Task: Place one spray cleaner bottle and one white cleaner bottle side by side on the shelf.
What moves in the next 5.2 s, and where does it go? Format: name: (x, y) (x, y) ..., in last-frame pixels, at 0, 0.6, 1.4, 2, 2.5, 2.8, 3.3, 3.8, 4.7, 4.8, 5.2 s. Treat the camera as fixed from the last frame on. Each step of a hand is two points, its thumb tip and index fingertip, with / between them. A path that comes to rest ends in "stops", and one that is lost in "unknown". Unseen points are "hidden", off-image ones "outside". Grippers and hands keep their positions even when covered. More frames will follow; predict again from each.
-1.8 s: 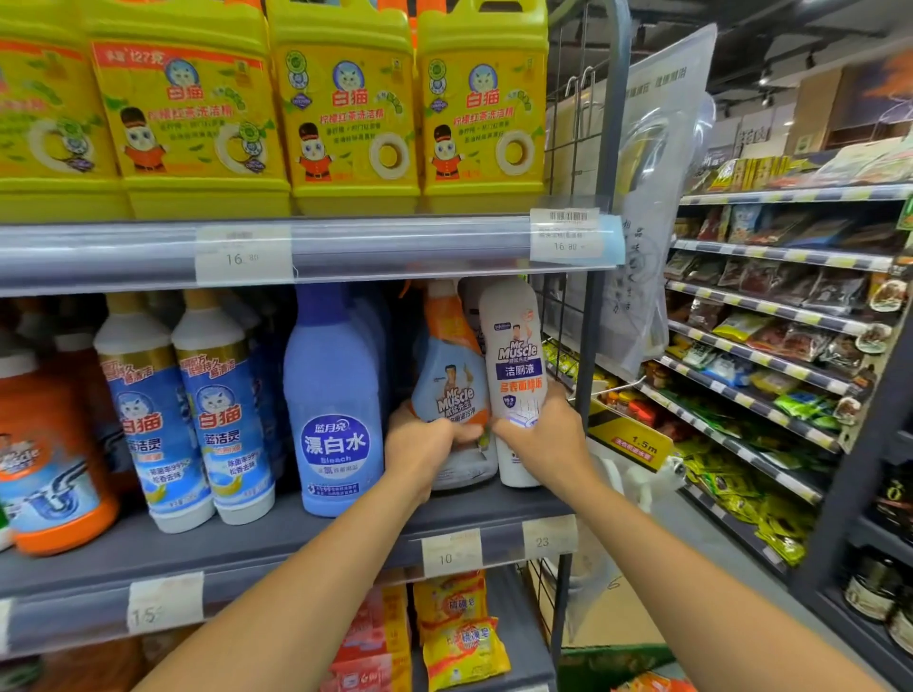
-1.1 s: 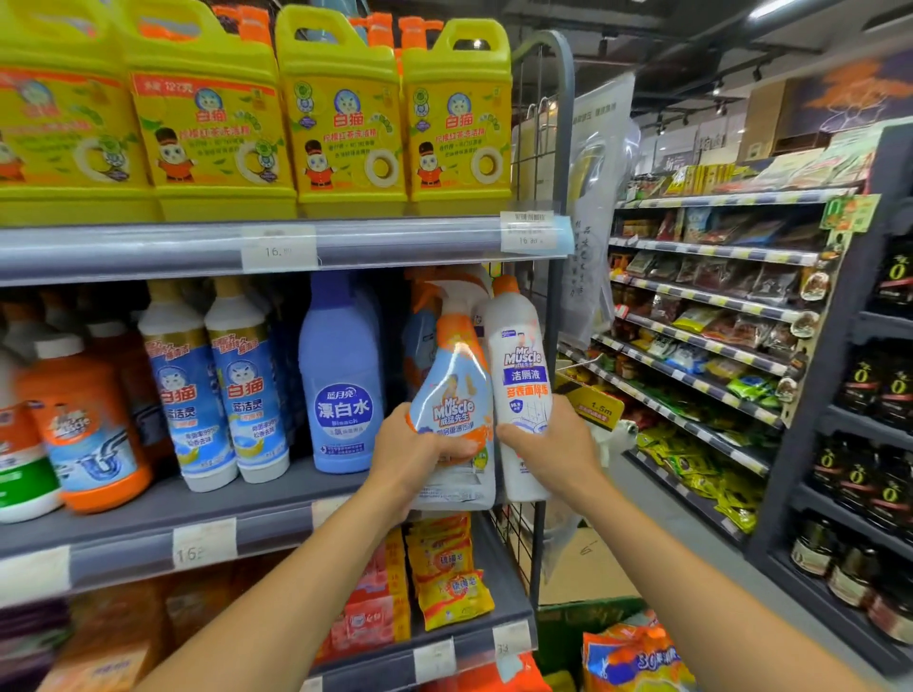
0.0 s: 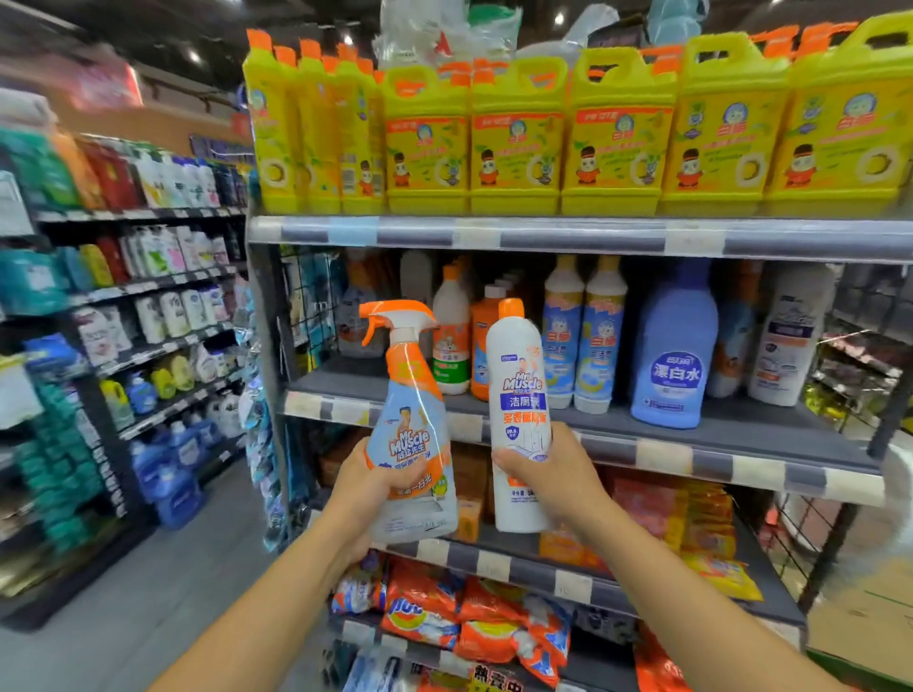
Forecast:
blue and orange spray cleaner bottle: (411, 428) (318, 368) (342, 334) (350, 326) (356, 322) (354, 319) (352, 318) (354, 312) stops
white cleaner bottle with purple label: (519, 417) (382, 359) (391, 330) (398, 316) (406, 312) stops
left hand: (428, 468)/(413, 442) (330, 388)/(325, 378) (352, 357)/(345, 341) (359, 349)/(358, 334) (364, 348)/(357, 325) (361, 349)/(358, 322) (369, 352)/(335, 331) (380, 349)/(333, 325) (380, 353)/(337, 322) stops
right hand: (495, 454)/(516, 435) (369, 381)/(388, 374) (376, 348)/(403, 348) (383, 342)/(409, 337) (390, 341)/(419, 329) (389, 343)/(417, 331) (384, 353)/(427, 342) stops

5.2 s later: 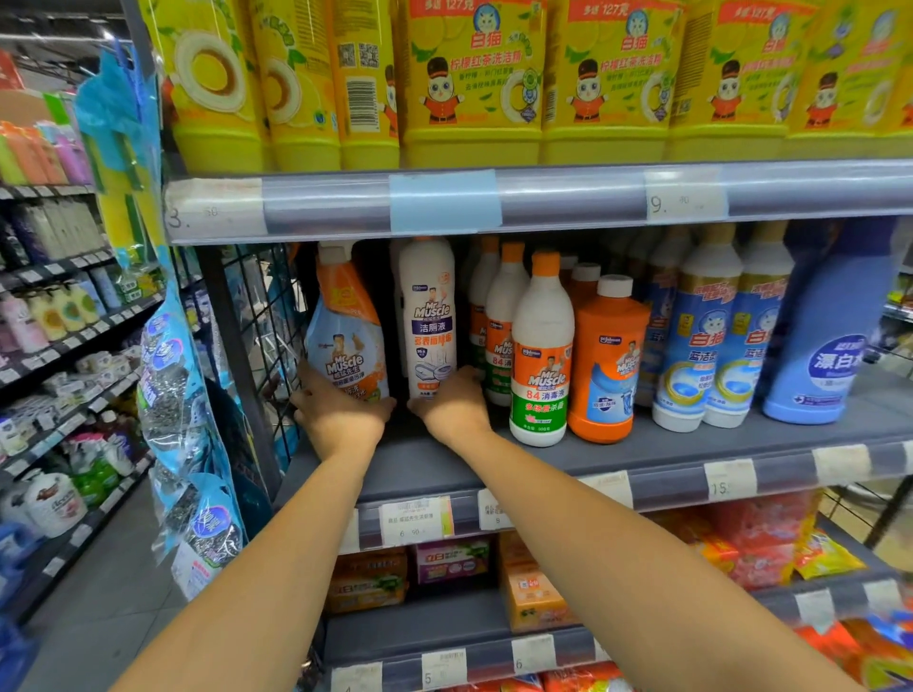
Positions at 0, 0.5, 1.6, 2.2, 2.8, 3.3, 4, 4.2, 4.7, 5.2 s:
blue and orange spray cleaner bottle: hidden hidden hidden (802, 292) (802, 292) (805, 293) (798, 298) (812, 307) outside outside
white cleaner bottle with purple label: (873, 292) (873, 292) (873, 292) (873, 292) (873, 292) (867, 292) (852, 296) (864, 301) outside outside
left hand: (393, 399)/(308, 364) (445, 421)/(383, 405) (901, 588)/(857, 524) outside outside/(862, 331) (836, 333)/(781, 313) (829, 329)/(797, 323) (849, 331)/(808, 327) outside outside
right hand: (409, 405)/(457, 377) (499, 462)/(506, 424) outside outside outside/(875, 333) (846, 316)/(852, 300) (824, 329)/(829, 316) (837, 331)/(842, 320) outside outside

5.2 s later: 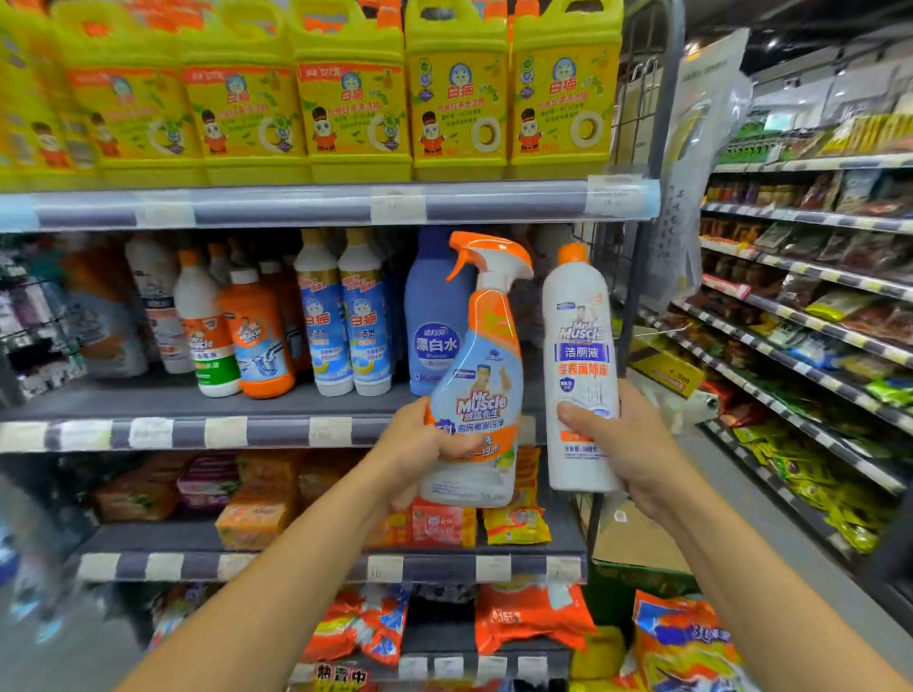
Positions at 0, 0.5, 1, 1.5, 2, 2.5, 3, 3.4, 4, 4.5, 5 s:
blue and orange spray cleaner bottle: (478, 382) (126, 542) outside outside outside (55, 341) (80, 329) (93, 322) (100, 320) stops
white cleaner bottle with purple label: (581, 371) (308, 501) (103, 505) (91, 445) (78, 371) (120, 323) (140, 315) (145, 312) (154, 309) stops
left hand: (483, 440)/(478, 407) (102, 643)/(148, 577) outside outside outside/(3, 398) (51, 373)/(60, 357) (76, 360)/(80, 339) (91, 361)/(93, 337) (96, 366)/(88, 342) (97, 365)/(88, 343) (93, 384)/(81, 366)
right hand: (557, 406)/(569, 384) (280, 554)/(307, 515) (89, 544)/(138, 505) (79, 473)/(110, 451) (75, 386)/(92, 378) (114, 344)/(134, 333) (134, 348)/(158, 328) (137, 359)/(169, 334) (158, 374)/(193, 350) (158, 372)/(196, 353) (142, 407)/(179, 380)

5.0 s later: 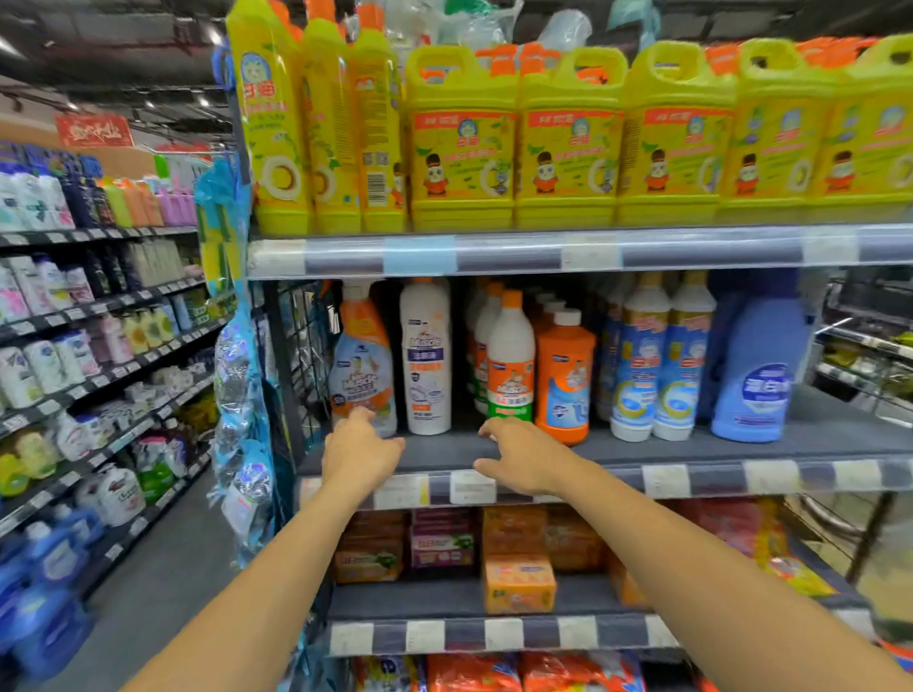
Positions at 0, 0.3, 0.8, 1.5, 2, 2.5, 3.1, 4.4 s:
white cleaner bottle with purple label: (797, 326) (797, 326) (797, 326) (797, 326) (797, 326) (797, 326) (792, 317) (864, 348)
left hand: (404, 436)/(371, 416) (556, 526)/(533, 469) (816, 612)/(758, 526) (910, 520)/(848, 471) (911, 452)/(863, 418) (825, 408)/(788, 389) (757, 362)/(748, 359) (776, 354)/(750, 350)
right hand: (474, 461)/(482, 429) (632, 533)/(627, 472) outside/(891, 544) outside outside (815, 372)/(812, 358) (765, 341)/(782, 342) (837, 368)/(836, 358)

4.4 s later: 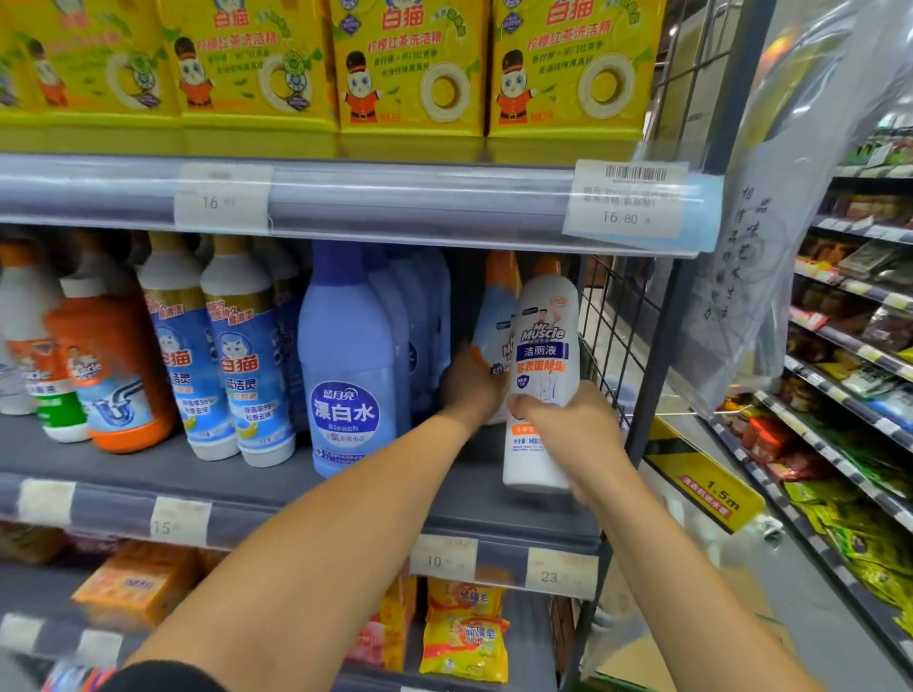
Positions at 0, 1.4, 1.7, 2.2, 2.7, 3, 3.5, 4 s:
blue and orange spray cleaner bottle: (496, 335) outside outside outside outside outside outside outside
white cleaner bottle with purple label: (542, 374) outside outside outside outside outside outside outside
left hand: (510, 365)/(489, 355) outside outside outside outside outside outside outside
right hand: (510, 399)/(532, 383) outside outside outside outside outside outside outside

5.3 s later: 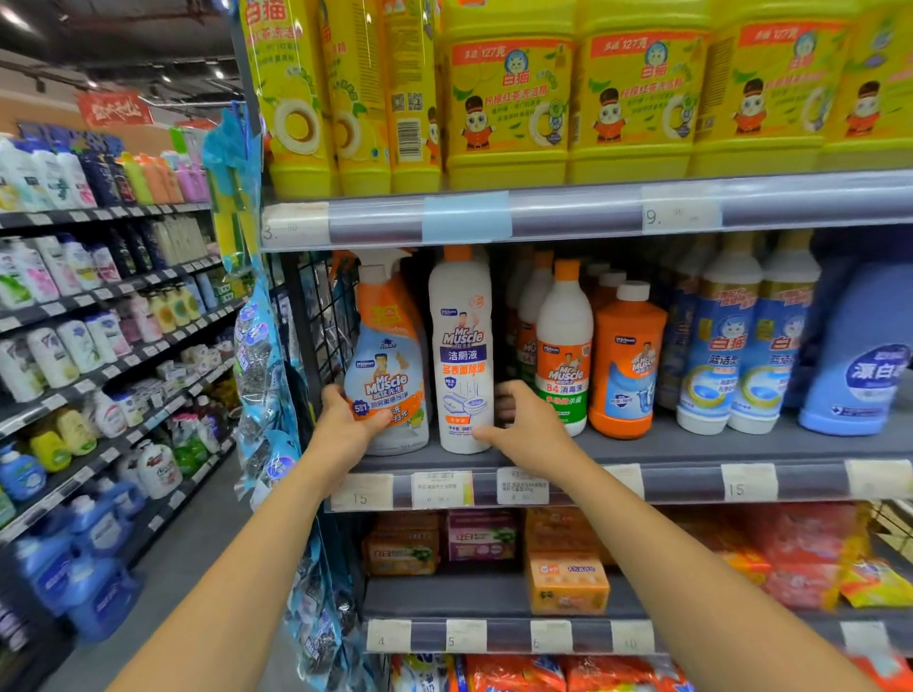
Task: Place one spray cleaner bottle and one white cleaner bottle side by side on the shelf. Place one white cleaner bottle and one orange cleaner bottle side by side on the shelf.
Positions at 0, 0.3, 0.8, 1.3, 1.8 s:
left hand: (390, 412)/(355, 391) (461, 437)/(433, 411) (591, 424)/(541, 391) (593, 423)/(543, 398) (591, 429)/(549, 416)
right hand: (476, 430)/(495, 390) (617, 399)/(637, 377) (600, 420)/(640, 394) (600, 414)/(638, 399) (609, 431)/(638, 406)

